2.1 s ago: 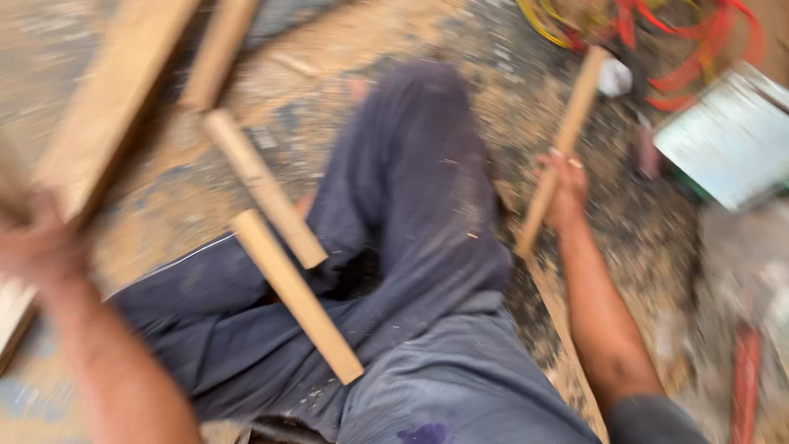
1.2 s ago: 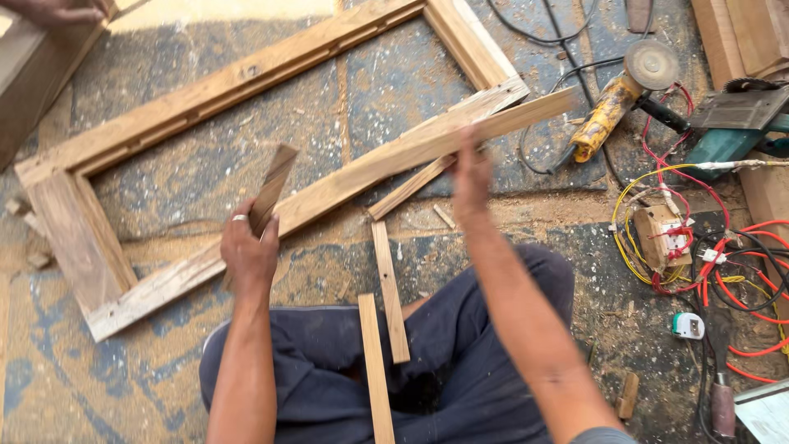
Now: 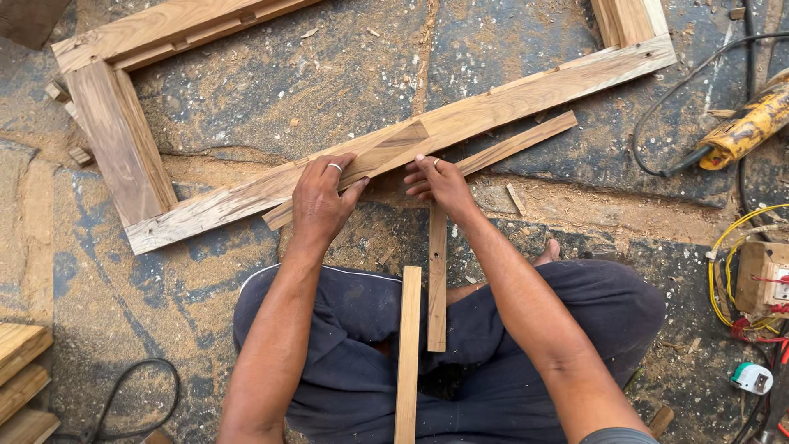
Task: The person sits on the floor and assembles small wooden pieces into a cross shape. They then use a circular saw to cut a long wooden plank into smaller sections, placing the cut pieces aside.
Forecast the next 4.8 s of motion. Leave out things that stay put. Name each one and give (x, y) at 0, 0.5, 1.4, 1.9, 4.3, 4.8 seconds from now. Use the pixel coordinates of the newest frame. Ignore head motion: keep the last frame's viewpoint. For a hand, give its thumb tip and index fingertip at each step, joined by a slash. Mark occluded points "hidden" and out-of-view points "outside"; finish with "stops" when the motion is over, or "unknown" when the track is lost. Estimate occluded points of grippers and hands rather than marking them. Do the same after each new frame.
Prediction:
wooden strip with dark grain: (348, 173) (345, 171) (255, 179) (258, 168) hidden (263, 159)
left hand: (365, 184)/(349, 160) (361, 178)/(343, 155) (273, 184)/(260, 168) (282, 165)/(265, 157) unknown
right hand: (420, 157)/(410, 171) (416, 168)/(415, 170) (626, 291)/(621, 272) (642, 246)/(636, 228) outside outside

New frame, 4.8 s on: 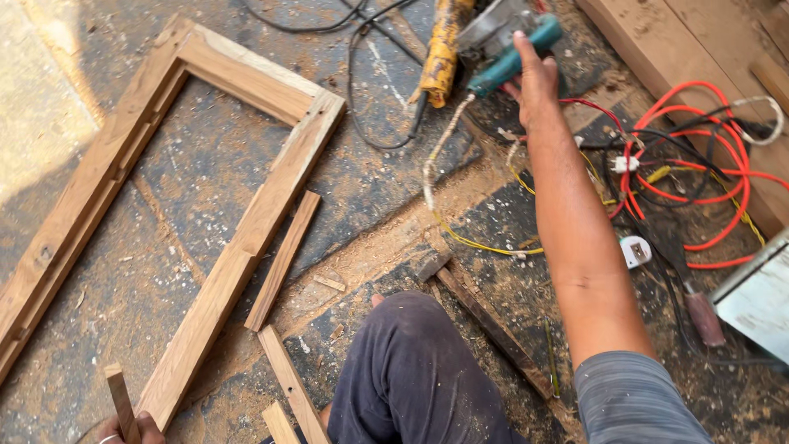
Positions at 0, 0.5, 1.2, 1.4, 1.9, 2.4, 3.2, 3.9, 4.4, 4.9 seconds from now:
wooden strip with dark grain: (127, 419) outside (203, 383) (225, 385) (233, 361) (236, 358) (228, 381) (240, 391) (228, 391) (244, 386)
teal and silver circular saw: (505, 39) (524, 45) (66, 290) (55, 353) (86, 326) (59, 334) (100, 341) (119, 319) (63, 345) (59, 356)
left hand: (141, 403)/(128, 411) (80, 441)/(72, 438) (144, 384)/(173, 355) (167, 374)/(187, 352) (194, 349)/(187, 333) (192, 344)/(191, 328) (166, 357)/(173, 331) (160, 344)/(189, 325) (159, 345)/(183, 319) (173, 343)/(194, 317)
right hand: (518, 37)/(524, 46) (560, 12)/(568, 22) (222, 181)/(205, 153) (211, 242)/(198, 223) (216, 233)/(208, 227) (212, 233)/(211, 233) (229, 248)/(232, 256) (237, 247)/(246, 236) (222, 311)/(242, 325) (219, 318)/(235, 318)

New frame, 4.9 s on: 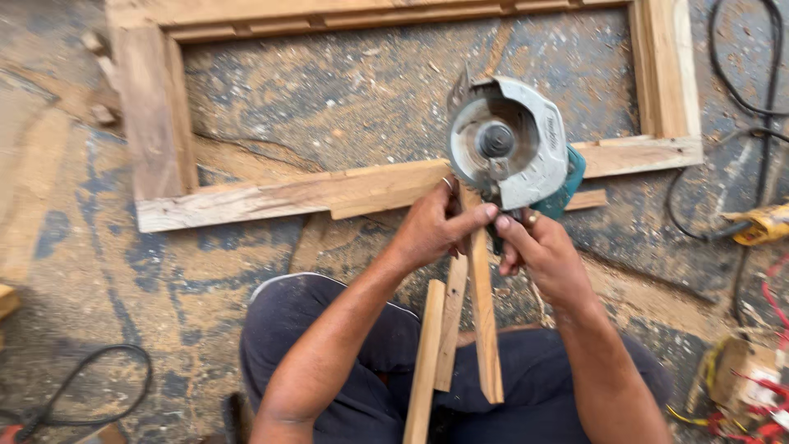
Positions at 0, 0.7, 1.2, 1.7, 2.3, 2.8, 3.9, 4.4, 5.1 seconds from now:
wooden strip with dark grain: (482, 290) (484, 239) (475, 255) (472, 272) (482, 272) (481, 268) (467, 284) stops
left hand: (490, 207)/(479, 192) (497, 209)/(479, 198) (486, 207)/(470, 194) (487, 210)/(470, 193) (493, 208)/(476, 195) (495, 202)/(474, 193) (487, 206)/(451, 177) stops
right hand: (504, 218)/(502, 227) (499, 195)/(483, 213) (501, 214)/(511, 203) (547, 194)/(531, 208) (506, 213)/(499, 219) (561, 174)/(596, 147) (531, 176)/(571, 146) (514, 232)/(536, 235) (517, 227)/(510, 237)

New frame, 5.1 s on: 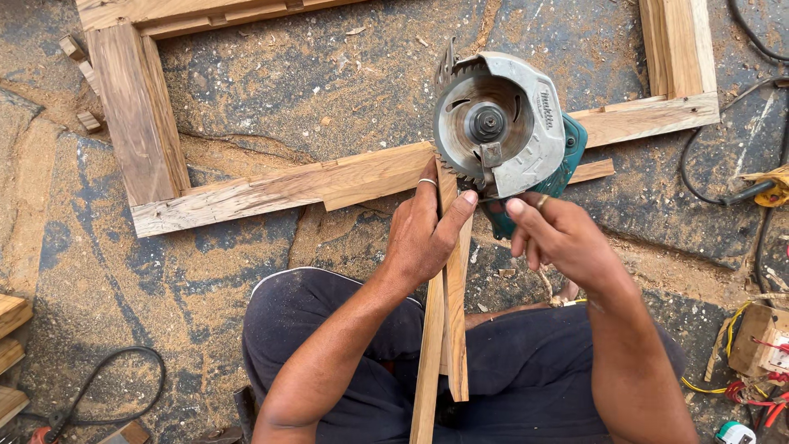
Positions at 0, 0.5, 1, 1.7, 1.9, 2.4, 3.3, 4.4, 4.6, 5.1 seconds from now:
wooden strip with dark grain: (454, 279) (452, 281) (450, 278) (450, 279) (447, 280) (435, 275) (415, 245) (423, 243) (423, 243) (431, 245)
left hand: (468, 195)/(433, 157) (466, 194)/(431, 157) (468, 194)/(436, 152) (462, 198)/(428, 159) (462, 199)/(428, 159) (454, 200)/(427, 159) (415, 152)/(408, 130) (454, 202)/(415, 148) stops
right hand: (509, 207)/(504, 217) (494, 207)/(518, 211) (532, 199)/(495, 220) (502, 204)/(523, 203) (525, 211)/(543, 198) (535, 150)/(585, 105) (541, 144)/(586, 93) stops

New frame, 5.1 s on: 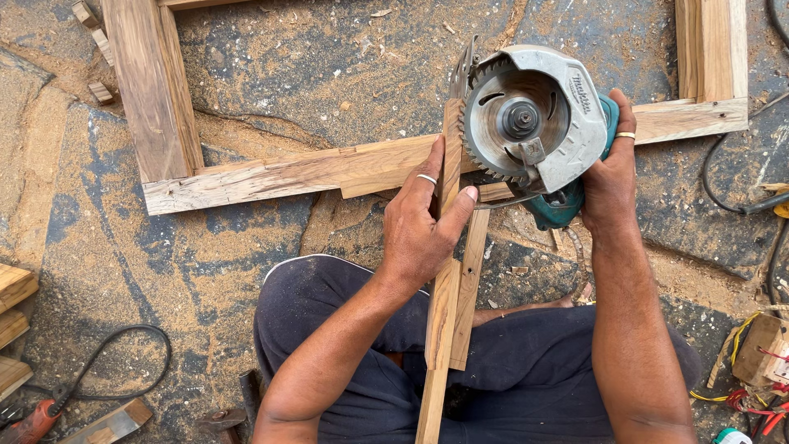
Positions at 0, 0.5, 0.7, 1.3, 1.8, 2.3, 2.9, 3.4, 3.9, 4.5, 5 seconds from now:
teal and silver circular saw: (538, 131) (539, 131) (538, 129) (539, 127) (541, 127) (534, 126) (537, 124) (525, 131) (513, 136) stops
right hand: (566, 141)/(616, 92) (565, 135)/(614, 86) (566, 134)/(615, 86) (563, 134)/(615, 84) (566, 133)/(618, 82) (569, 193)/(582, 184) (568, 189)/(555, 201) (576, 191)/(554, 193) (571, 185)/(540, 203) (569, 188)/(535, 202) (548, 197)/(548, 185)

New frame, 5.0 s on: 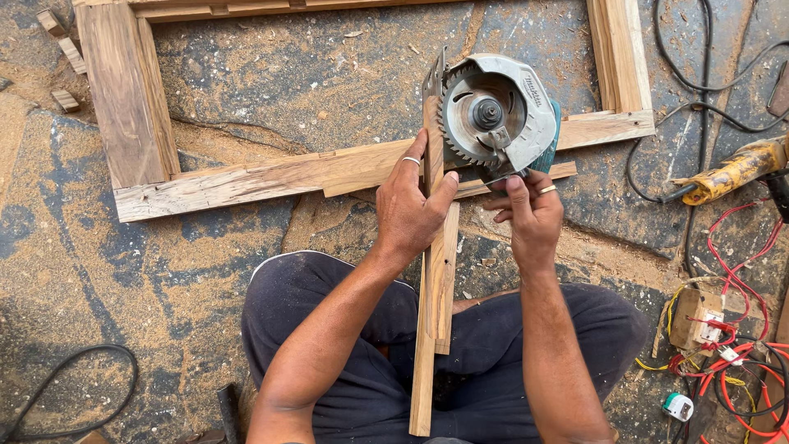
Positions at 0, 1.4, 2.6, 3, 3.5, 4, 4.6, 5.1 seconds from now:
wooden strip with dark grain: (438, 226) (436, 219) (431, 218) (431, 217) (430, 219) (431, 208) (361, 172) (382, 166)
teal and silver circular saw: (497, 118) (496, 117) (485, 123) (485, 122) (489, 126) (523, 125) (612, 144) (522, 160)
left hand: (453, 178)/(419, 131) (452, 176)/(419, 131) (446, 178)/(414, 133) (446, 178)/(415, 134) (447, 179)/(414, 133) (440, 166)/(418, 143) (412, 164)/(397, 135) (433, 175)/(422, 148)
right hand: (516, 180)/(512, 174) (523, 175)/(521, 171) (524, 164)/(511, 185) (523, 164)/(514, 185) (573, 166)/(557, 175) (550, 151)/(535, 144) (619, 156)/(625, 127) (607, 142)/(557, 157)

